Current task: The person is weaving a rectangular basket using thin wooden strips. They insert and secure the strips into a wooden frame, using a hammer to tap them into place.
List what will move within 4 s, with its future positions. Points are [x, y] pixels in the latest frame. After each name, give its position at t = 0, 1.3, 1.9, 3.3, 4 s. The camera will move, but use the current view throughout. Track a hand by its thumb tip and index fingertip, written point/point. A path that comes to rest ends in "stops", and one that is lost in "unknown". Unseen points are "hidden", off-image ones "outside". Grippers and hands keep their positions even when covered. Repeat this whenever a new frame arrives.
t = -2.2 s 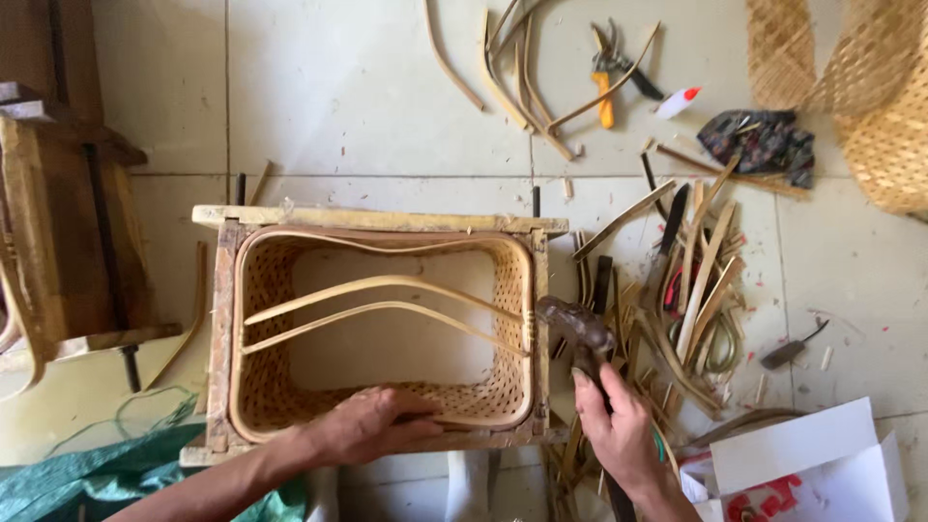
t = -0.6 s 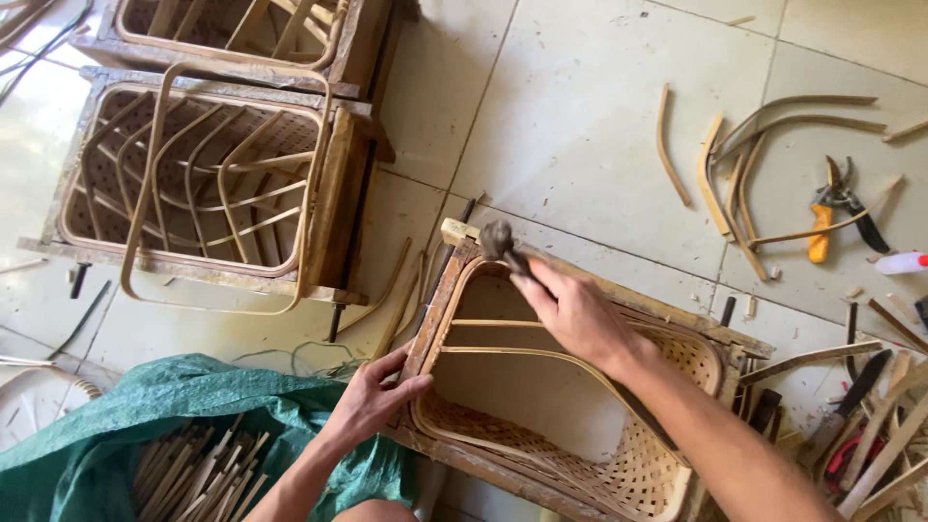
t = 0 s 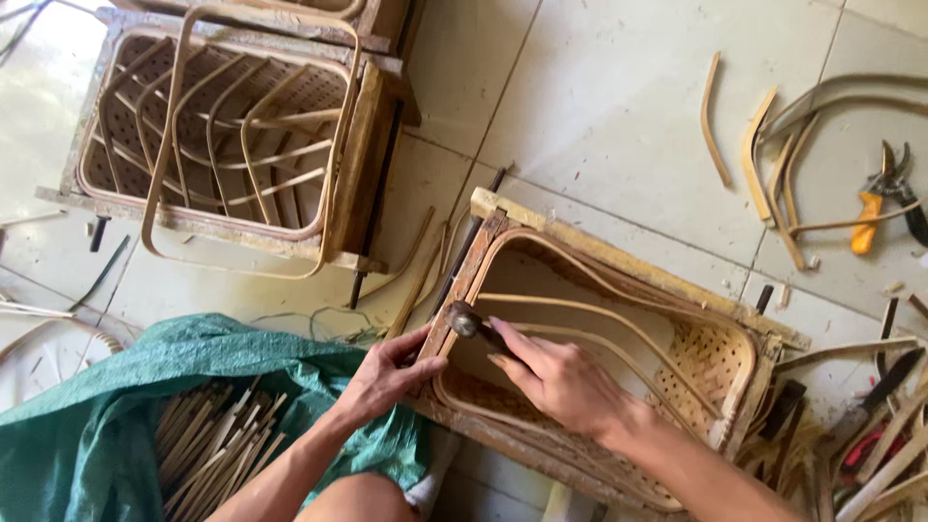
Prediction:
hammer: [486, 334] outside outside hidden outside
bent bamboo strip: [407, 261] [407, 261] [407, 261] [374, 291] [817, 457]
left hand: [439, 366]/[436, 330] [511, 477]/[552, 405] [548, 487]/[582, 455] [381, 314]/[381, 297] outside/[628, 453]
right hand: [502, 368]/[495, 324] outside/[610, 519] outside outside [829, 398]/[858, 360]

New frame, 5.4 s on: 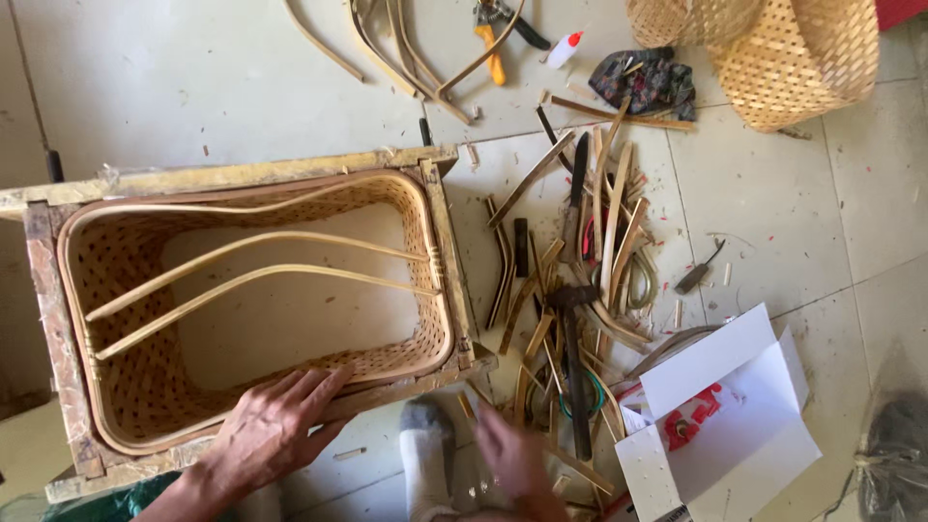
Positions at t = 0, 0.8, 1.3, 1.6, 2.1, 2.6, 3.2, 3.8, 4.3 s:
hammer: [571, 334] [571, 334] [571, 334] [571, 334] [571, 334] [571, 334] [571, 334] [571, 334] [554, 318]
dark-bladed knife: [576, 188] [582, 187] [442, 387] [407, 390] [388, 376] [396, 381] [453, 315] [497, 263] [455, 291]
bent bamboo strip: [471, 402] [449, 426] stops
left hand: [343, 421]/[348, 363] [327, 390]/[333, 359] [333, 384]/[337, 352] [336, 370]/[339, 354] [340, 375]/[336, 351] [347, 390]/[340, 328] [336, 392]/[341, 351] [334, 407]/[335, 363] [338, 410]/[337, 367]
right hand: [483, 431]/[481, 411] [571, 212]/[579, 213] [511, 426]/[482, 373] [514, 413]/[460, 368] [503, 381]/[458, 355] [501, 389]/[456, 362] [539, 309]/[512, 257] [536, 321]/[543, 292] [569, 301]/[578, 292]

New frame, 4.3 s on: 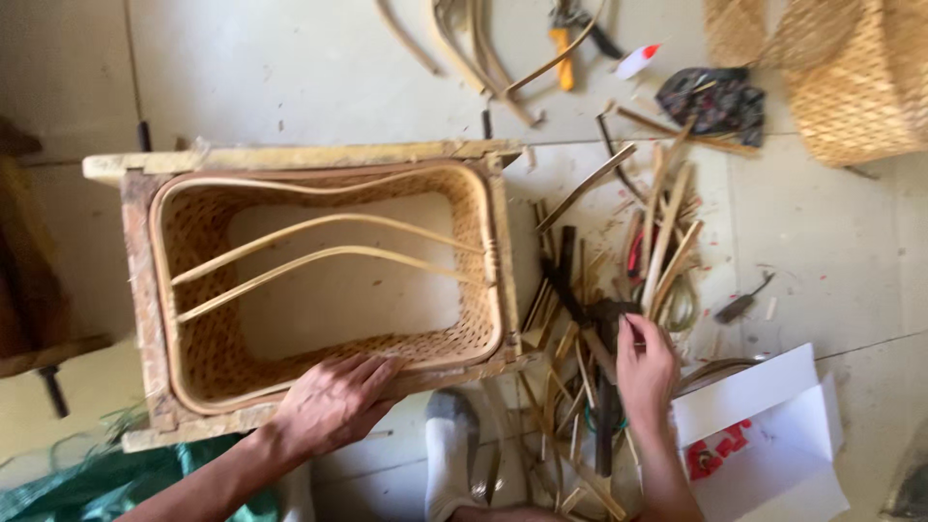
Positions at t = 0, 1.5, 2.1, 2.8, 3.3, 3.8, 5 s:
hammer: [609, 341] [490, 301] [468, 327] [609, 382] [615, 379] [610, 365] [610, 365]
bent bamboo strip: [503, 428] [503, 428] [503, 428] [503, 428] [503, 428] [495, 423] [424, 283]
left hand: [391, 403]/[394, 361] [388, 407]/[390, 363] [382, 397]/[381, 360] [379, 413]/[387, 373] [383, 414]/[385, 369] [389, 406]/[383, 376] [341, 423]/[350, 420]
right hand: [621, 326]/[629, 318] [530, 346]/[533, 336] [497, 345]/[503, 337] [586, 385]/[592, 379] [608, 386]/[621, 392] [494, 430]/[503, 409] [436, 240]/[441, 214]

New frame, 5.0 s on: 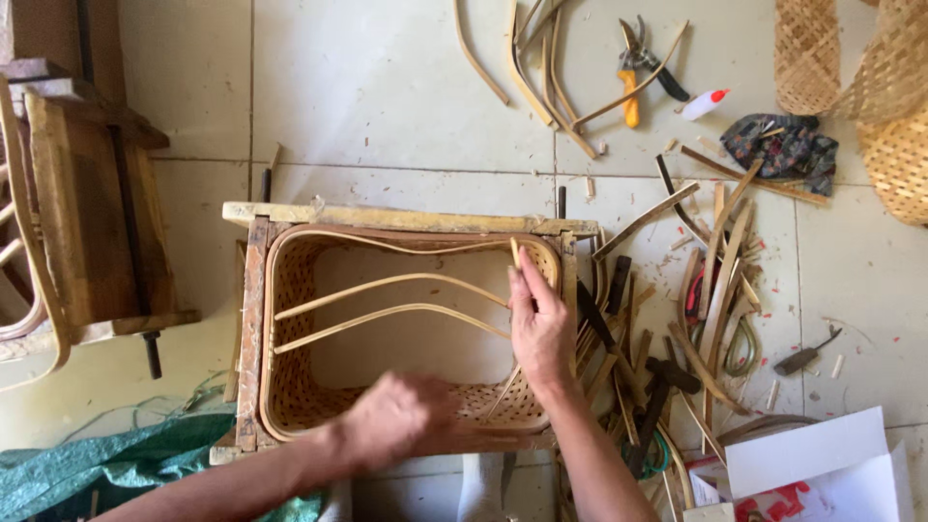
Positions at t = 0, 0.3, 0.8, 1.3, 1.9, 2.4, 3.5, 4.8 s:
bent bamboo strip: [238, 341] [238, 341] [238, 341] [238, 341] [229, 329] [406, 292] [487, 339] [479, 340]
left hand: [410, 429]/[416, 425] [476, 258]/[452, 196] [481, 254]/[442, 225] [428, 242]/[420, 187] [239, 325]/[227, 318] [411, 372]/[404, 338] [412, 447]/[434, 412] [458, 247]/[430, 216]
right hand: [514, 279]/[519, 254] [504, 277]/[511, 251] [498, 282]/[503, 257] [504, 297]/[516, 272] [567, 268]/[574, 253] [403, 279]/[417, 223] [478, 273]/[486, 242] [462, 269]/[470, 238]

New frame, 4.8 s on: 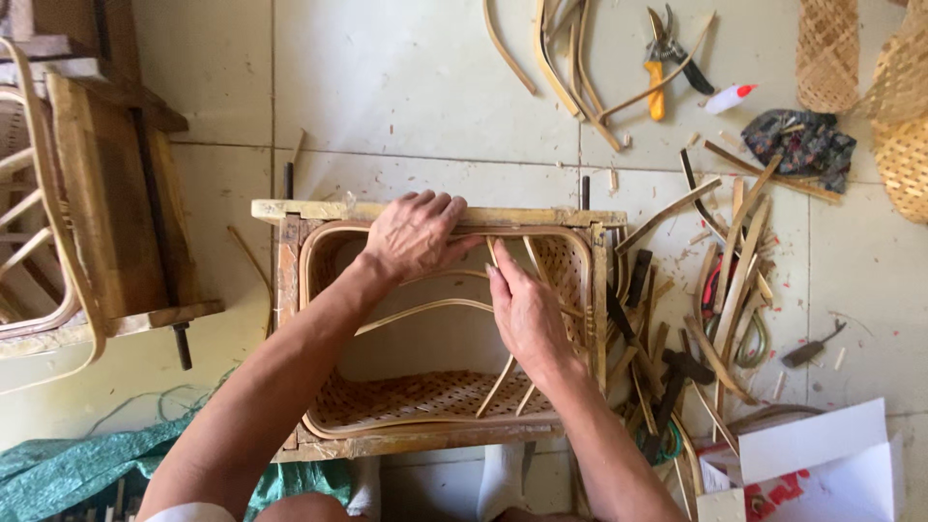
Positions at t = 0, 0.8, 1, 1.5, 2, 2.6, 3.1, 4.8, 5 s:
hammer: [674, 389] [674, 389] [674, 389] [674, 389] [671, 393] [695, 308] [529, 235] hidden hidden
bent bamboo strip: [265, 283] [265, 283] [265, 283] [265, 283] [265, 283] [265, 283] [265, 283] [227, 306] [195, 299]
left hand: [480, 240]/[451, 206] [449, 249]/[426, 190] [454, 248]/[428, 194] [453, 245]/[441, 203] [468, 247]/[440, 203] [454, 228]/[446, 211] [449, 226]/[441, 209] [245, 340]/[241, 331] [234, 372]/[225, 348]
right hand: [488, 265]/[496, 233] [495, 249]/[501, 212] [471, 245]/[467, 202] [657, 313]/[661, 304] [667, 391]/[683, 382] [684, 352]/[667, 335] [547, 280]/[546, 250] unknown

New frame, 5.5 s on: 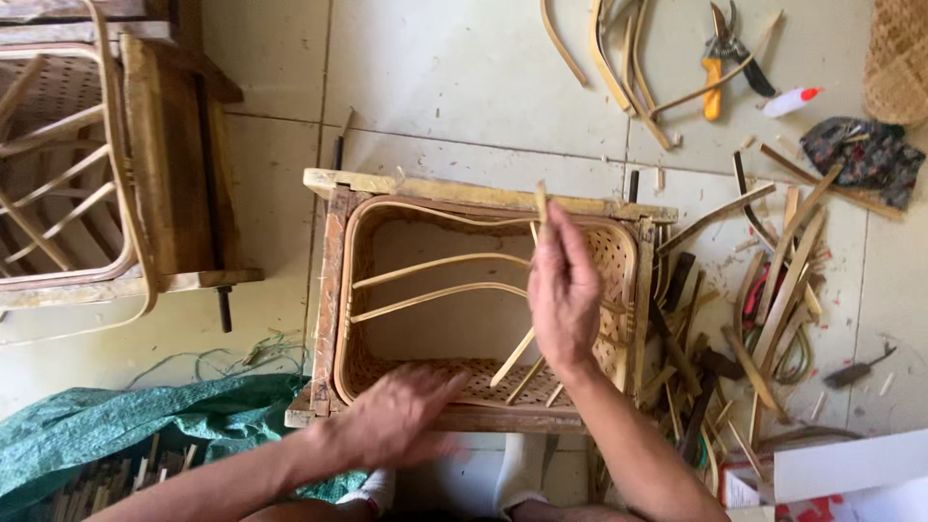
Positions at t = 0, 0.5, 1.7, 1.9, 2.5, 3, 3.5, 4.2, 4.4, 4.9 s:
bent bamboo strip: [539, 304] [517, 313] [519, 310] [519, 312] [526, 286] stops
bent bamboo strip: [345, 126] [345, 126] [345, 126] [345, 126] [345, 126] [293, 235] [499, 291] [481, 307] [475, 309] [481, 317]
left hand: [460, 426]/[469, 359] [443, 429]/[451, 390] [495, 225]/[488, 192] [497, 222]/[483, 196] [297, 206]/[289, 191] [310, 303]/[307, 291] [431, 431]/[445, 373] [419, 420]/[427, 397] [427, 428]/[438, 381] [448, 220]/[483, 195]
right hand: [542, 240]/[541, 203] [512, 262]/[518, 230] [510, 257]/[513, 231] [513, 257]/[515, 232] [574, 232]/[576, 208] [508, 250]/[517, 198] [497, 230]/[502, 196] [477, 255]/[488, 224] [469, 257]/[480, 223] [473, 257]/[481, 226]

